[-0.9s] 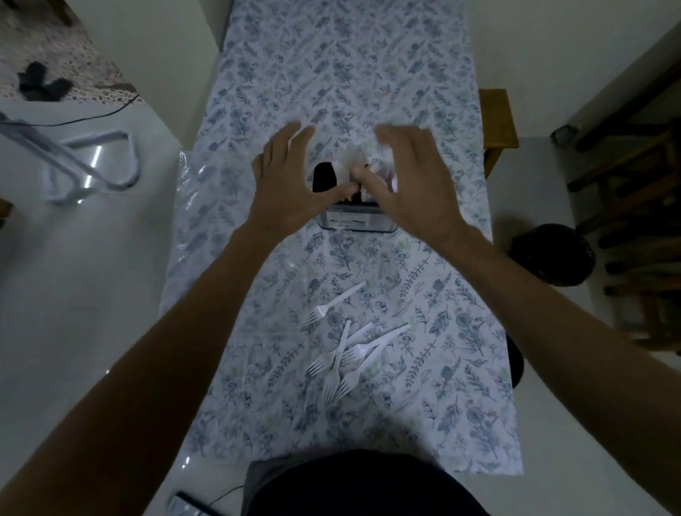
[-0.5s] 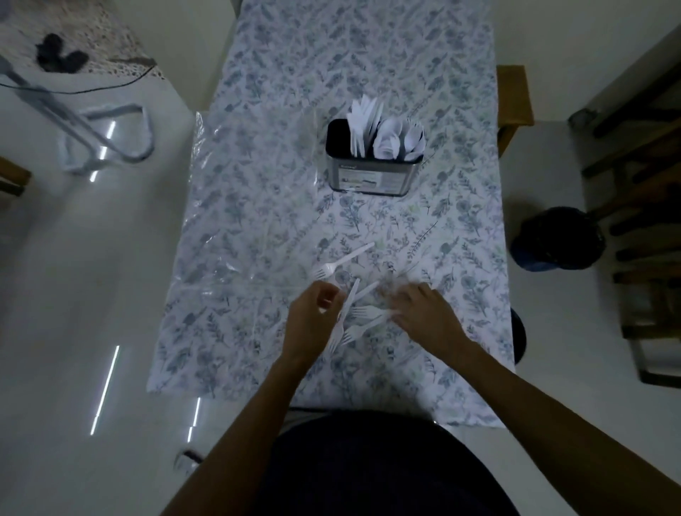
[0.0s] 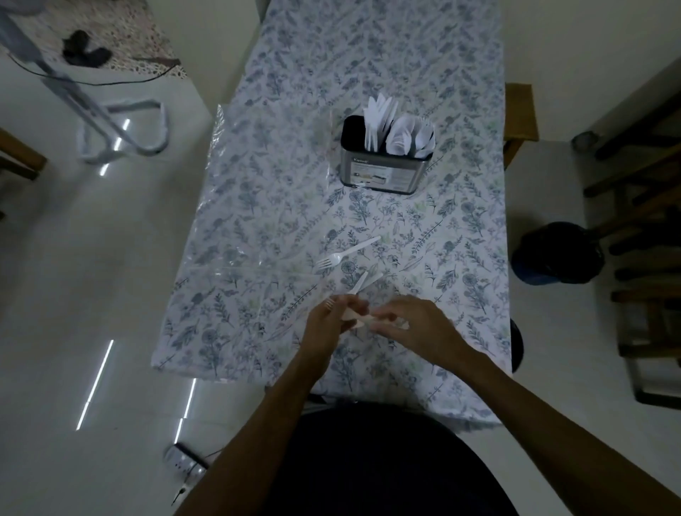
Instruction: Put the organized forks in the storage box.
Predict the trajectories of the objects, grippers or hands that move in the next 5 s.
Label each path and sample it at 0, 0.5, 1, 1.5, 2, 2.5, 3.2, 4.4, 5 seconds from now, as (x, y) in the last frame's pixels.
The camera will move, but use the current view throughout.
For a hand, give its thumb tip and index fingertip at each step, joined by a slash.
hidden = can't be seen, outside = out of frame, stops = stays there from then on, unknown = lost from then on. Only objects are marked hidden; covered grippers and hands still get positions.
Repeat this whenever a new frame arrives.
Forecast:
bunch of white plastic forks: (356, 318) (324, 339) (304, 345) (315, 332) (313, 342) (311, 340) (365, 280) (444, 84) (425, 120)
left hand: (343, 296)/(357, 304) (322, 294)/(322, 305) (299, 292)/(305, 301) (311, 287)/(319, 290) (298, 282)/(306, 295) (300, 280)/(311, 292) (386, 241)/(376, 251) (450, 84)/(442, 69) (430, 134)/(426, 84)
right hand: (372, 324)/(374, 315) (393, 324)/(390, 322) (368, 304)/(360, 289) (353, 313)/(354, 321) (364, 299)/(367, 308) (365, 259)/(358, 233) (370, 295)/(377, 304) (466, 40)/(468, 38) (425, 108)/(440, 80)

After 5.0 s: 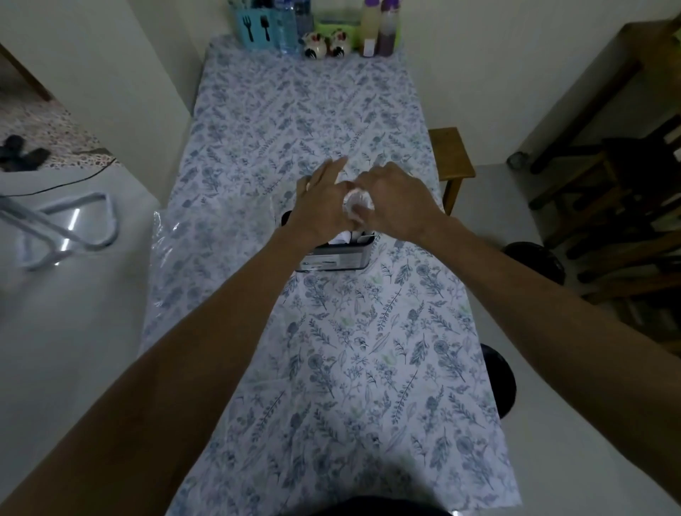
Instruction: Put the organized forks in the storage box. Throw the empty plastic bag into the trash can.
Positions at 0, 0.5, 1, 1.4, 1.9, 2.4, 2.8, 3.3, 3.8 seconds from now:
bunch of white plastic forks: (359, 207) (356, 226) (356, 226) (356, 226) (356, 226) (356, 226) (356, 226) (356, 226) hidden
clear plastic bag: (208, 261) (208, 261) (195, 297) (165, 304) outside (106, 334) (228, 403) (530, 390) (610, 381)
left hand: (365, 225)/(351, 177) (297, 251)/(260, 204) (165, 298)/(134, 299) (137, 297)/(139, 298) outside (97, 291)/(115, 271) (196, 339)/(187, 342) (418, 338)/(414, 304) (506, 357)/(485, 321)
right hand: (354, 208)/(363, 176) (353, 260)/(368, 226) (277, 292)/(283, 290) (253, 287)/(256, 288) (203, 198)/(195, 189) (260, 312)/(274, 259) (373, 362)/(361, 351) (558, 406)/(554, 373) (628, 413)/(620, 402)

